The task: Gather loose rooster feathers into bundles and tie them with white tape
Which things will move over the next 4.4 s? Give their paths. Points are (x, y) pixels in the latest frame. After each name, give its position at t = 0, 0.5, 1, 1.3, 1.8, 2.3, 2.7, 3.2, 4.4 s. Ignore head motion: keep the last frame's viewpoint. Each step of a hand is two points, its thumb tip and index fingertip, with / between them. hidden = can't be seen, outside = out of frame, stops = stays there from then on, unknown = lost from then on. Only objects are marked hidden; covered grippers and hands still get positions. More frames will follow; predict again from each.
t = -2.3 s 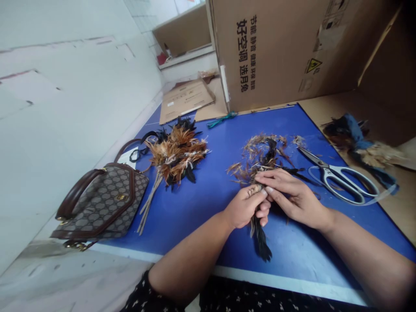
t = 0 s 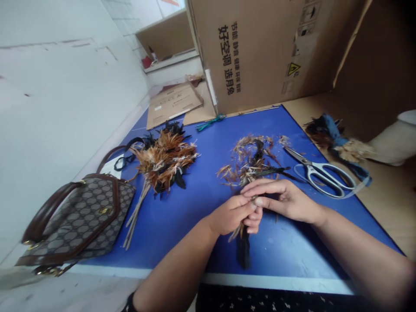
small black and brown feather bundle: (244, 236) (246, 229) (249, 226) (247, 219) (248, 219) (246, 217) (239, 227) (232, 238) (249, 194)
gray-handled scissors: (315, 171) (315, 171) (315, 171) (315, 171) (312, 168) (303, 136) (292, 136) (295, 138) (295, 138)
left hand: (260, 202)/(255, 216) (259, 194)/(257, 205) (255, 190)/(254, 199) (251, 188)/(253, 200) (255, 193)/(259, 201) (254, 190)/(254, 202) (254, 190)/(254, 198) (252, 196)/(250, 203) (252, 195)/(251, 204)
right hand: (257, 201)/(246, 197) (256, 189)/(247, 186) (255, 194)/(242, 185) (278, 174)/(269, 169) (322, 178)/(333, 181) (305, 142)/(316, 146) (293, 140)/(298, 140) (253, 193)/(245, 192) (281, 172)/(275, 169)

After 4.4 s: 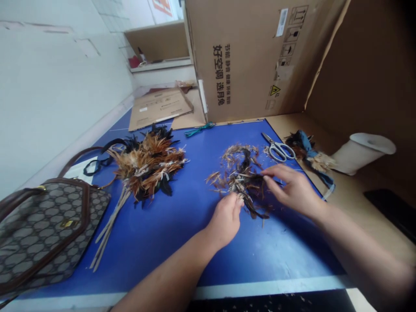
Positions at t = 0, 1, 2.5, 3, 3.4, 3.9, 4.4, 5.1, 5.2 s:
small black and brown feather bundle: (238, 199) (235, 235) (236, 234) (235, 233) (238, 235) (240, 232) (234, 231) (231, 242) (231, 242)
white tape strand: (326, 196) (277, 196) (291, 176) (307, 167) (345, 217) outside (326, 233) (320, 234) (320, 236)
left hand: (241, 201)/(240, 209) (240, 192)/(241, 201) (246, 195)/(243, 205) (244, 194)/(241, 205) (246, 195)/(244, 207) (245, 194)/(242, 199) (242, 192)/(240, 201) (248, 199)/(245, 209) (248, 200)/(246, 210)
right hand: (267, 179)/(262, 176) (248, 216)/(246, 216) (321, 125)/(324, 132) (362, 99)/(368, 114) outside (245, 200)/(238, 185) (249, 185)/(242, 194) (247, 199)/(235, 191) (246, 199)/(235, 192)

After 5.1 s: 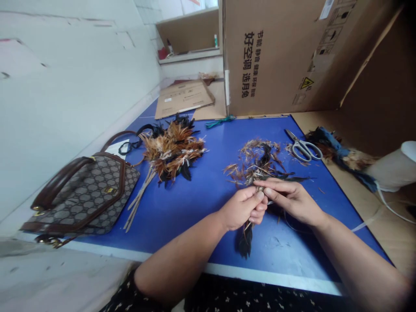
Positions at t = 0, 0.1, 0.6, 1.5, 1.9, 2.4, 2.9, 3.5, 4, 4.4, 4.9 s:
small black and brown feather bundle: (247, 230) (247, 230) (249, 231) (243, 229) (239, 226) (239, 229) (245, 236) (248, 218) (244, 229) (248, 236) (236, 229)
white tape strand: (361, 225) (360, 227) (360, 229) (347, 232) (358, 231) (364, 222) (365, 224) (360, 225) (365, 223) (359, 217) (337, 209)
left hand: (268, 192)/(262, 202) (268, 192)/(263, 203) (266, 191)/(262, 203) (266, 191)/(263, 200) (259, 186)/(257, 195) (270, 201)/(264, 211) (278, 211)/(272, 223) (255, 180)/(257, 190) (269, 196)/(264, 205) (279, 214)/(274, 221) (259, 199)/(256, 207)
right hand: (266, 192)/(255, 183) (265, 192)/(254, 184) (265, 192)/(253, 183) (262, 188)/(261, 193) (263, 191)/(260, 188) (268, 193)/(274, 201) (268, 194)/(272, 203) (268, 187)/(269, 194) (268, 198)/(276, 204) (266, 196)/(275, 204) (266, 204)/(268, 211)

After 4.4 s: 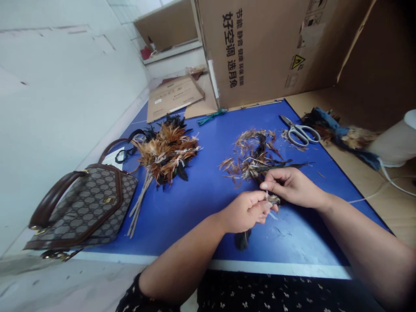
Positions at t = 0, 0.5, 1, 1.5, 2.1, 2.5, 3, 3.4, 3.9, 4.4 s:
small black and brown feather bundle: (247, 231) (235, 225) (242, 222) (247, 212) (266, 199) (244, 218) (251, 213) (255, 186) (246, 220) (250, 214)
white tape strand: (359, 200) (336, 194) (335, 197) (331, 201) (349, 196) (327, 195) (321, 198) (338, 196) (328, 196) (317, 189)
left hand: (276, 205)/(273, 213) (256, 192)/(254, 199) (253, 182)/(255, 189) (248, 178)/(253, 181) (262, 201)/(261, 210) (252, 179)/(256, 184) (250, 176)/(254, 183) (253, 198)/(256, 200) (253, 180)/(255, 185) (251, 176)/(256, 180)
right hand: (261, 188)/(272, 195) (262, 196)/(265, 203) (258, 187)/(266, 198) (253, 191)/(254, 200) (261, 190)/(271, 198) (254, 186)/(268, 198) (252, 190)/(265, 205) (261, 196)/(270, 203) (255, 187)/(269, 200) (251, 191)/(262, 204)

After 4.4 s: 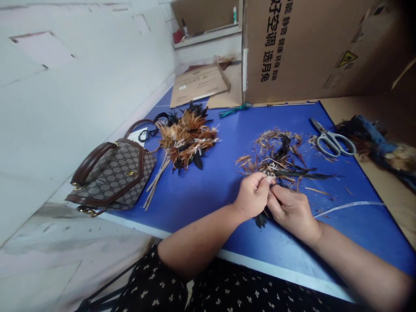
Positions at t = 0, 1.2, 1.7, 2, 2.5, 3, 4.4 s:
small black and brown feather bundle: (263, 214) (256, 215) (255, 215) (252, 211) (248, 212) (245, 229) (256, 209)
white tape strand: (348, 205) (351, 203) (354, 202) (357, 202) (365, 202) (366, 205) (361, 195)
left hand: (270, 178)/(274, 183) (277, 179)/(272, 179) (285, 188)/(276, 187) (281, 183)/(273, 183) (277, 183)/(269, 191) (297, 215)/(282, 220) (281, 185)/(275, 191)
right hand: (269, 192)/(278, 208) (275, 187)/(273, 186) (281, 176)/(281, 178) (283, 174)/(281, 176) (287, 189)/(282, 184) (278, 190)/(273, 187) (283, 189)/(274, 180)

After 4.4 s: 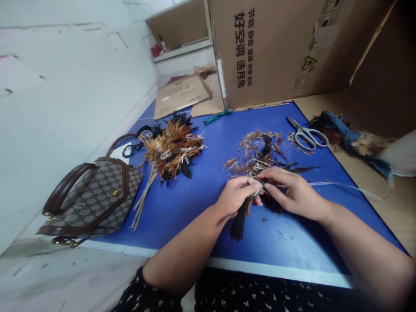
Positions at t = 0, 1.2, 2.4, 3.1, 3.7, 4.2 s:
small black and brown feather bundle: (244, 211) (246, 210) (249, 204) (252, 201) (261, 205) (262, 199)
left hand: (264, 184)/(261, 190) (260, 182)/(262, 179) (253, 177)/(252, 178) (252, 175)/(249, 178) (256, 180)/(255, 182) (251, 176)/(249, 179)
right hand: (267, 188)/(258, 180) (263, 183)/(262, 184) (270, 183)/(267, 176) (274, 170)/(276, 174) (265, 174)/(268, 178) (278, 165)/(277, 170)

